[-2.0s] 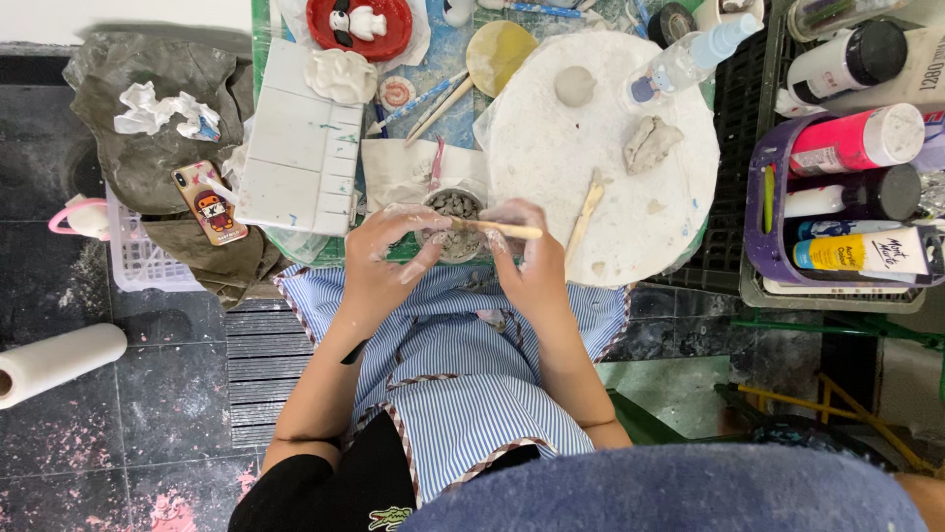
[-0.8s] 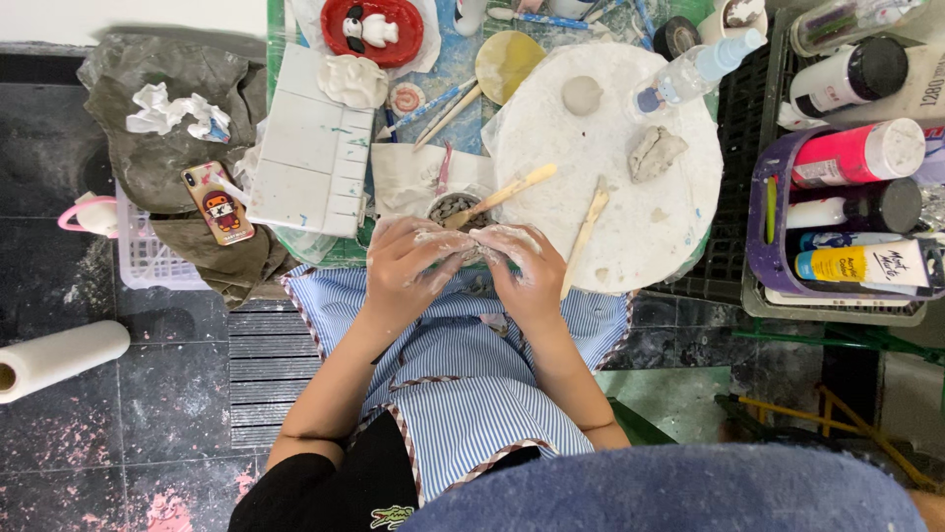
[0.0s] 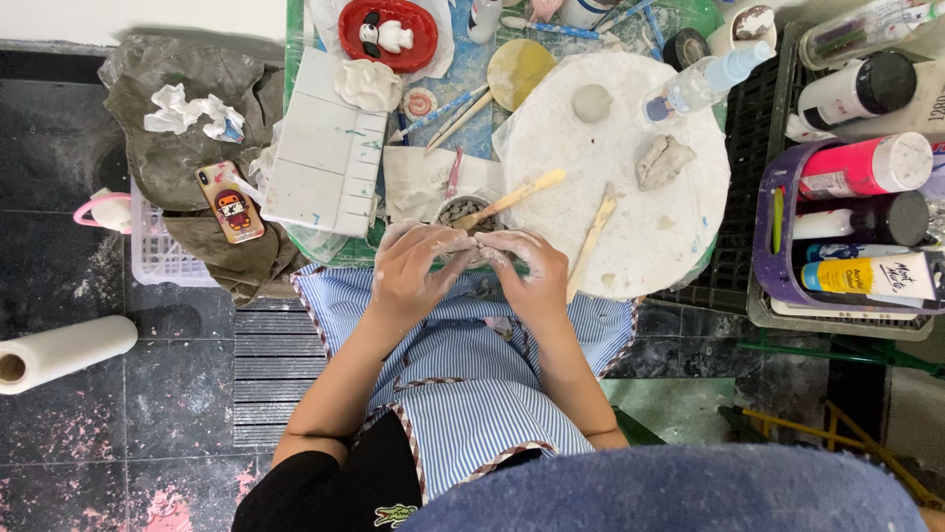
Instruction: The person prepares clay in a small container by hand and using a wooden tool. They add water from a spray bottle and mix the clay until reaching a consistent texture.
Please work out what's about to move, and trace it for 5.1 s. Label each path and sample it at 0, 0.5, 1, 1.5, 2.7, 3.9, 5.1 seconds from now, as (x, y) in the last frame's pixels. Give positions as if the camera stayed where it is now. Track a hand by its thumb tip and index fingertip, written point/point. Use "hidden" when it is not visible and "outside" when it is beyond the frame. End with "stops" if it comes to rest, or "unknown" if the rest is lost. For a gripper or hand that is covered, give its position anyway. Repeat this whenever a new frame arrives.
small grey piece of clay: (481, 248) (482, 248) (487, 248) (481, 252) (478, 257) (539, 257) (495, 258)
left hand: (468, 250)/(461, 236) (471, 255)/(470, 229) (476, 260)/(468, 242) (473, 262)/(464, 244) (461, 253)/(457, 248) (481, 275)/(477, 242) (489, 277)/(475, 231)
right hand: (490, 253)/(487, 236) (495, 254)/(487, 240) (494, 252)/(490, 240) (488, 259)/(484, 245) (494, 258)/(493, 247) (546, 249)/(544, 238) (503, 264)/(513, 248)

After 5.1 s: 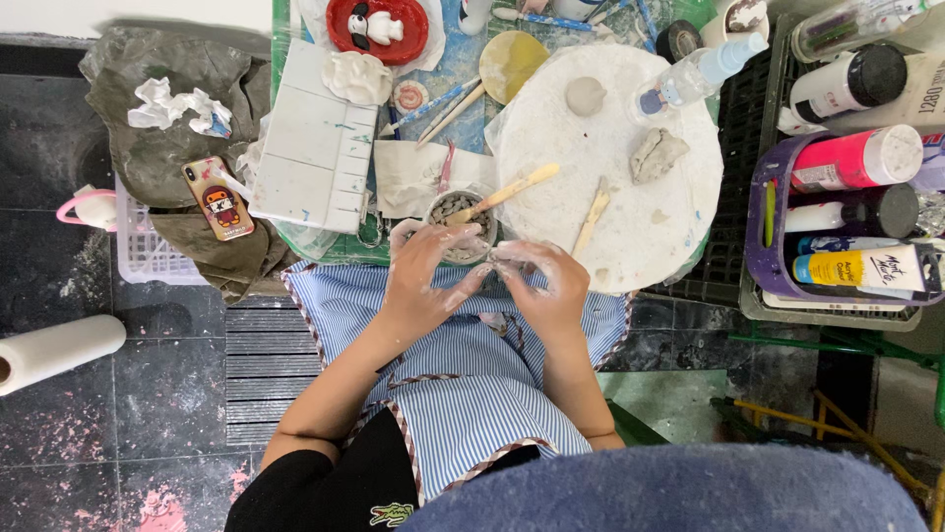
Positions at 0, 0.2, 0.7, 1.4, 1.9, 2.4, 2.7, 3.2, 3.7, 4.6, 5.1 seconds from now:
small grey piece of clay: (492, 256) (483, 256) (456, 256) (440, 254) (417, 250) (415, 250) (416, 248) (440, 245) (445, 249) (455, 244) (455, 243)
left hand: (487, 274)/(472, 229) (482, 275)/(471, 232) (453, 261)/(437, 226) (443, 262)/(429, 236) (419, 250)/(399, 228) (416, 251)/(395, 225) (415, 250)/(396, 225) (430, 254)/(406, 221) (436, 255)/(420, 247) (448, 252)/(447, 243) (448, 249)/(439, 245)
right hand: (500, 262)/(510, 245) (499, 264)/(502, 249) (509, 266)/(518, 217) (504, 254)/(492, 230) (468, 231)/(461, 221) (474, 226)/(463, 218) (492, 230)/(467, 178) (461, 253)/(456, 227) (462, 253)/(462, 237) (475, 250)/(473, 240) (470, 252)/(473, 238)

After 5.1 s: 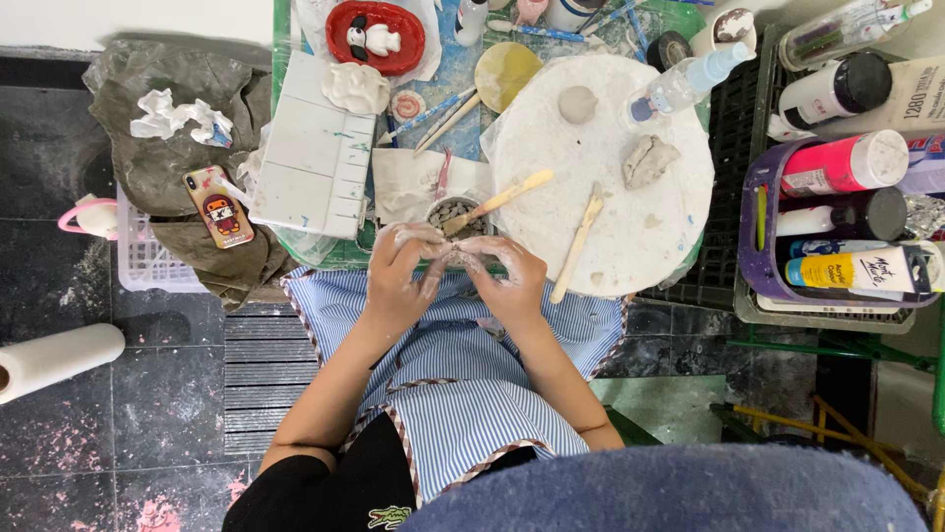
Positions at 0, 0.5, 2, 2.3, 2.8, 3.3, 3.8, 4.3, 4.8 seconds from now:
small grey piece of clay: (453, 248) (463, 260) (464, 267) (465, 270) (467, 271) hidden hidden hidden hidden
left hand: (447, 254)/(437, 250) (446, 262)/(437, 243) (460, 277)/(453, 261) (458, 283)/(451, 267) (460, 283)/(457, 267) (444, 253)/(448, 230) (471, 266)/(479, 229) (492, 270)/(488, 208) (445, 249)/(450, 222)
right hand: (468, 257)/(471, 243) (483, 274)/(488, 263) (478, 277)/(477, 257) (475, 278)/(473, 263) (477, 279)/(476, 262) (489, 253)/(485, 228) (512, 249)/(504, 196) (517, 300)/(479, 237) (567, 299)/(563, 271)

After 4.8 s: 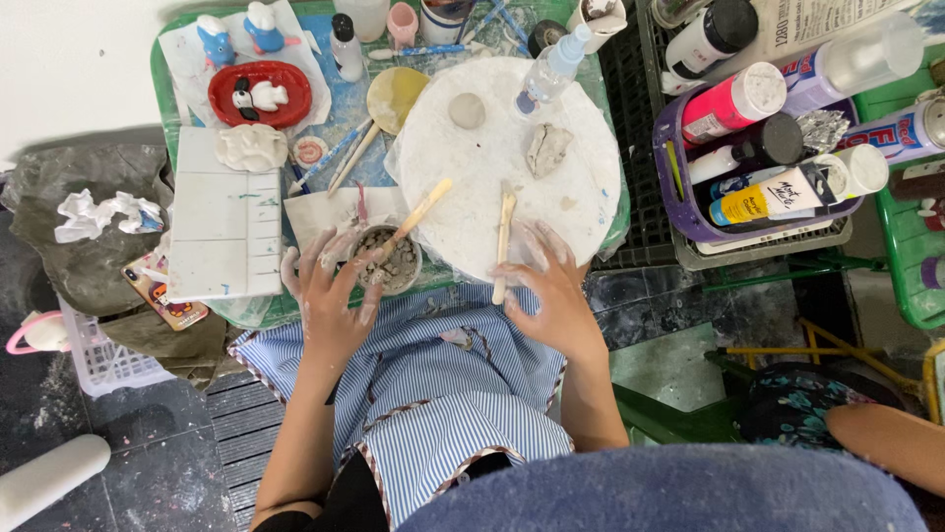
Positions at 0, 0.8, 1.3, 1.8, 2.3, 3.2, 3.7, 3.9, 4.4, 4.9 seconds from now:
slim wooden sculpting tool: (503, 245) (494, 259) (455, 267) (455, 265) (460, 259) (459, 260) (463, 259) (509, 246) (572, 187) (578, 192)
left hand: (378, 282)/(375, 255) (412, 286)/(406, 252) (398, 276)/(394, 258) (389, 272)/(395, 255) (382, 276)/(376, 256) (382, 272)/(367, 267) (372, 281)/(368, 255) (380, 283)/(374, 258) (386, 280)/(384, 262) (393, 278)/(388, 262)
right hand: (509, 300)/(498, 274) (521, 264)/(527, 257) (478, 273)/(484, 263) (478, 271)/(486, 262) (493, 266)/(501, 255) (491, 267)/(500, 257) (503, 263)/(512, 253) (542, 248)/(553, 246) (591, 226)/(598, 229) (599, 215)/(606, 211)

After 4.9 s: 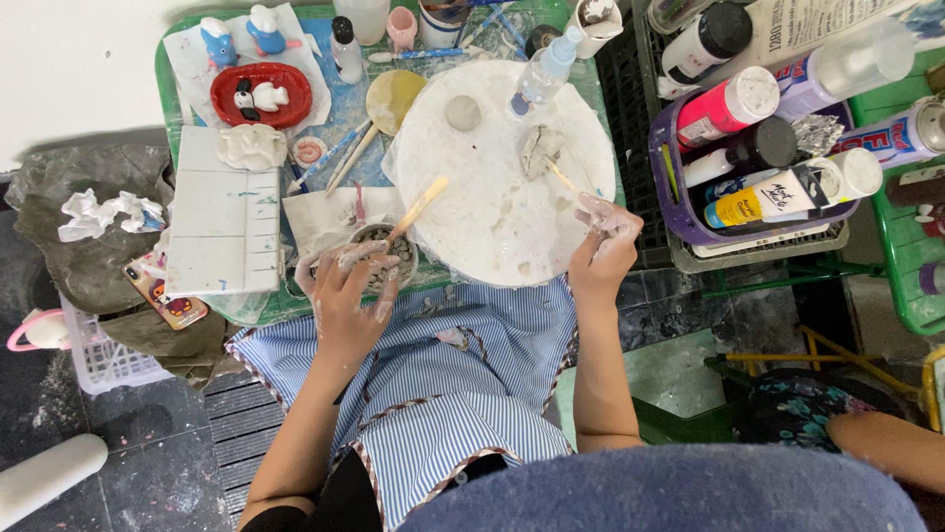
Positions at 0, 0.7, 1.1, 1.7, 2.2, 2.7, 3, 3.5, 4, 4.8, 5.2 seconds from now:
wooden spatula tool with clay-stained tip: (412, 214) (412, 214) (412, 214) (412, 214) (358, 287) (418, 266) (409, 246) (410, 255) (408, 253) (428, 243) (412, 246)
left hand: (394, 276)/(390, 260) (391, 274)/(386, 256) (385, 270)/(377, 251) (376, 270)/(367, 266) (416, 288)/(377, 238) (417, 295)/(352, 226) (424, 292)/(359, 223) (424, 292)/(349, 219) (425, 290)/(350, 219) (427, 289)/(354, 221) (427, 290)/(358, 221)
right hand: (598, 216)/(605, 212) (587, 231)/(600, 220) (570, 232)/(581, 220) (459, 267)/(424, 246) (398, 275)/(387, 229) (404, 272)/(397, 256) (424, 251)/(412, 248) (418, 259)/(395, 253) (411, 255)/(397, 253) (425, 249)/(413, 244) (417, 248)/(399, 244)

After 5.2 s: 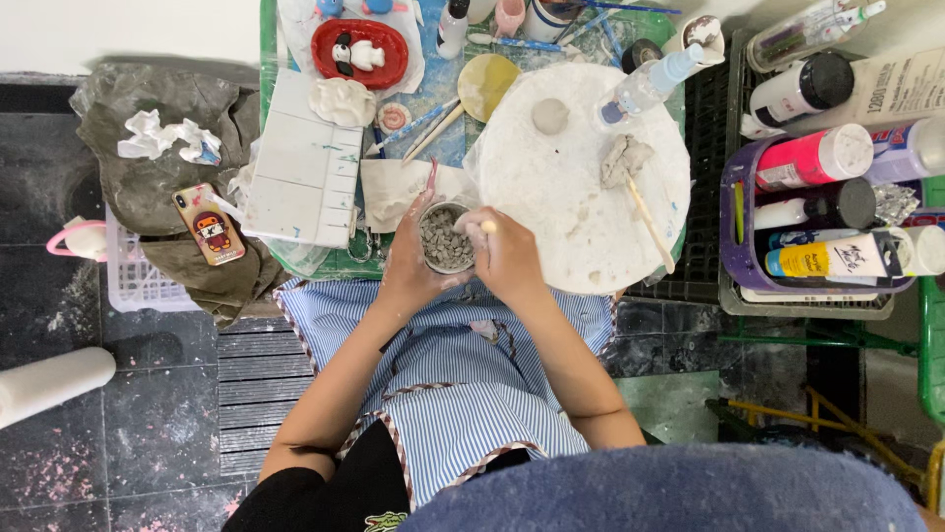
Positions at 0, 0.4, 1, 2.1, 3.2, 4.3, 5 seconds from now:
wooden spatula tool with clay-stained tip: (475, 228) (481, 226) (483, 231) (490, 210) (516, 209) stops
small round container of clay bits: (447, 236) (449, 238) (449, 238) (456, 233) (467, 237) stops
flat grey chunk of clay: hidden hidden hidden hidden hidden (482, 195) (423, 219)
left hand: (476, 275)/(424, 194) (474, 274)/(424, 196) (476, 274)/(423, 194) (484, 276)/(433, 187) (686, 58)/(673, 34) (473, 207)/(474, 181) (420, 223)/(411, 199)
right hand: (482, 231)/(466, 224) (476, 229)/(464, 223) (479, 235)/(461, 231) (495, 209)/(496, 174) (693, 91)/(694, 79) (500, 212)/(491, 188) (475, 233)/(464, 210)

